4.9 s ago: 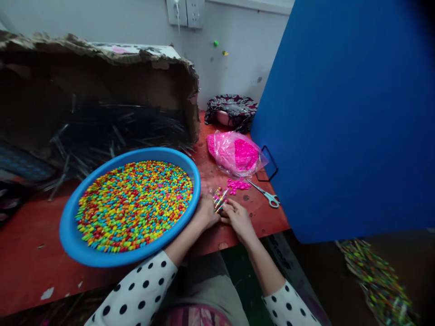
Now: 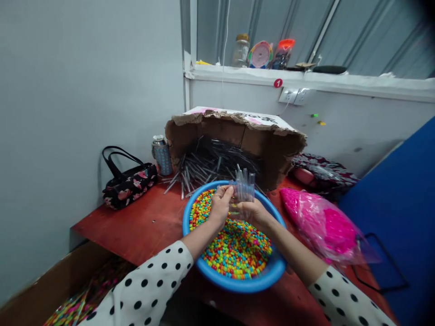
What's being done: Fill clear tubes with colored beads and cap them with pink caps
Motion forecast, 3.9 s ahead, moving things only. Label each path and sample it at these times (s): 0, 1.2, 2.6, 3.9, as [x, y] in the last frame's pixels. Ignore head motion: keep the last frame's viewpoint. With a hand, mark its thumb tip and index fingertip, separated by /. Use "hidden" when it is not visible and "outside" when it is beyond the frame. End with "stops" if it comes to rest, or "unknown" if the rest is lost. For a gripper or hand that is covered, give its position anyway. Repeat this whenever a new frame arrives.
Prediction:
bundle of clear plastic tubes: [243, 193] [247, 196] [223, 203] [218, 210]
left hand: [234, 187]/[235, 189] [220, 192]/[222, 190] [225, 186]/[220, 186] [227, 195]/[226, 189]
right hand: [237, 207]/[231, 195] [243, 205]/[239, 200] [230, 198]/[230, 202] [245, 224]/[235, 217]

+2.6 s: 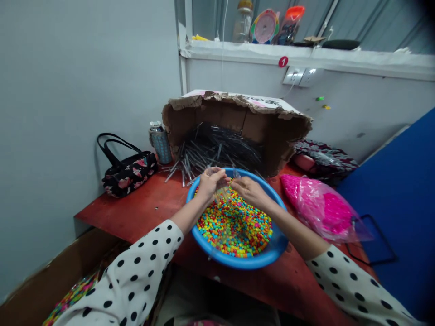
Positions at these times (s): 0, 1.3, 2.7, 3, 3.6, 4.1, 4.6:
bundle of clear plastic tubes: [225, 188] [220, 194] [227, 194] [226, 196] [223, 184] [223, 183] [234, 192]
left hand: [227, 171]/[222, 171] [229, 180]/[227, 174] [234, 184]/[233, 176] [240, 185]/[239, 183] [233, 175]/[229, 172] [233, 173]/[227, 169] [254, 190]/[244, 176]
right hand: [232, 183]/[232, 187] [247, 207]/[237, 201] [244, 197]/[249, 188] [230, 193]/[233, 194] unknown

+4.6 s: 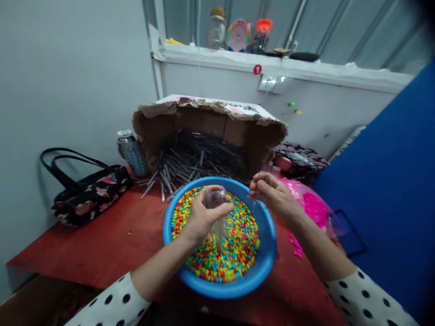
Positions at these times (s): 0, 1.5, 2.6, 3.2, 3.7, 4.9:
bundle of clear plastic tubes: [217, 213] [310, 269] [331, 286] [336, 262] [267, 219] [217, 216]
left hand: [238, 208]/[226, 192] [331, 291]/[315, 260] outside/[325, 257] [313, 256]/[309, 252] [245, 175]/[243, 162] [208, 163]/[208, 151]
right hand: [260, 182]/[257, 179] [298, 295]/[316, 257] [309, 292]/[314, 263] [319, 271]/[314, 257] [267, 234]/[263, 212] [226, 231]/[216, 214]

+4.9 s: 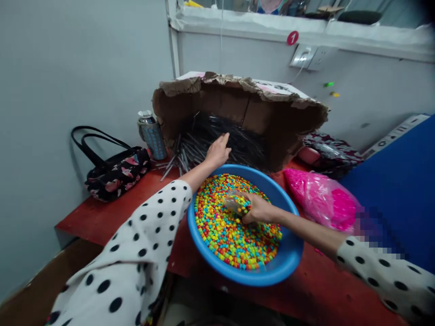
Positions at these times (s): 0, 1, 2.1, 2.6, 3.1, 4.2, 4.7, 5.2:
bundle of clear plastic tubes: [237, 205] [246, 206] [232, 206] [252, 193] [255, 190] [233, 217] [240, 199] [241, 201]
small bunch of bead-filled clear tubes: hidden hidden hidden hidden hidden [199, 194] [210, 197] [203, 194]
left hand: [229, 150]/[230, 137] [212, 182]/[213, 179] [225, 229]/[225, 228] outside unknown
right hand: [247, 220]/[236, 202] [254, 211]/[245, 203] [236, 224]/[225, 205] [252, 212]/[241, 198] [255, 208]/[247, 190] [238, 230]/[233, 226] [240, 217]/[236, 215] [251, 210]/[243, 202]

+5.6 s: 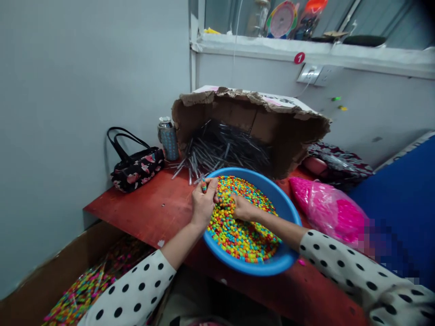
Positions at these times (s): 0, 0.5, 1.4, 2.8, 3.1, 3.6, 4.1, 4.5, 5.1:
bundle of clear plastic tubes: [229, 205] [229, 204] [229, 201] [228, 204] [240, 190] [245, 193] [242, 194] [232, 203] [242, 193]
small bunch of bead-filled clear tubes: [205, 187] [215, 189] [206, 187] [211, 187] [219, 190] [215, 188] [219, 190] [206, 188] [218, 190]
left hand: [217, 180]/[217, 185] [229, 186]/[226, 191] [217, 180]/[216, 184] [222, 182]/[220, 186] [234, 189]/[228, 191] [226, 186]/[223, 185] [234, 188]/[229, 187] [220, 181]/[218, 183] [235, 189]/[230, 188]

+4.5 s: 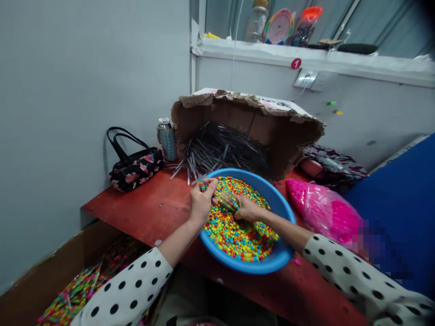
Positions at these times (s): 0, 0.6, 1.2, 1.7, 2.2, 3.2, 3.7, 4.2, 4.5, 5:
bundle of clear plastic tubes: [229, 203] [239, 192] [224, 203] [239, 191] [236, 191] [236, 193] [238, 192] [228, 204] [233, 192] [238, 191]
small bunch of bead-filled clear tubes: [204, 187] [215, 189] [203, 186] [209, 186] [207, 186] [209, 188] [206, 187] [201, 187] [202, 186] [214, 187]
left hand: [218, 180]/[215, 182] [232, 188]/[227, 188] [217, 181]/[215, 180] [222, 180]/[220, 185] [221, 181]/[221, 189] [225, 186]/[221, 183] [224, 185]/[223, 182] [219, 183]/[214, 180] [217, 181]/[212, 180] [229, 189]/[224, 186]
right hand: [240, 217]/[231, 207] [235, 209]/[227, 194] [237, 216]/[229, 207] [235, 207]/[233, 197] [231, 206]/[229, 196] [228, 201]/[228, 194] [232, 202]/[235, 199] [226, 212]/[225, 208] [230, 207]/[225, 195] [235, 202]/[236, 197]

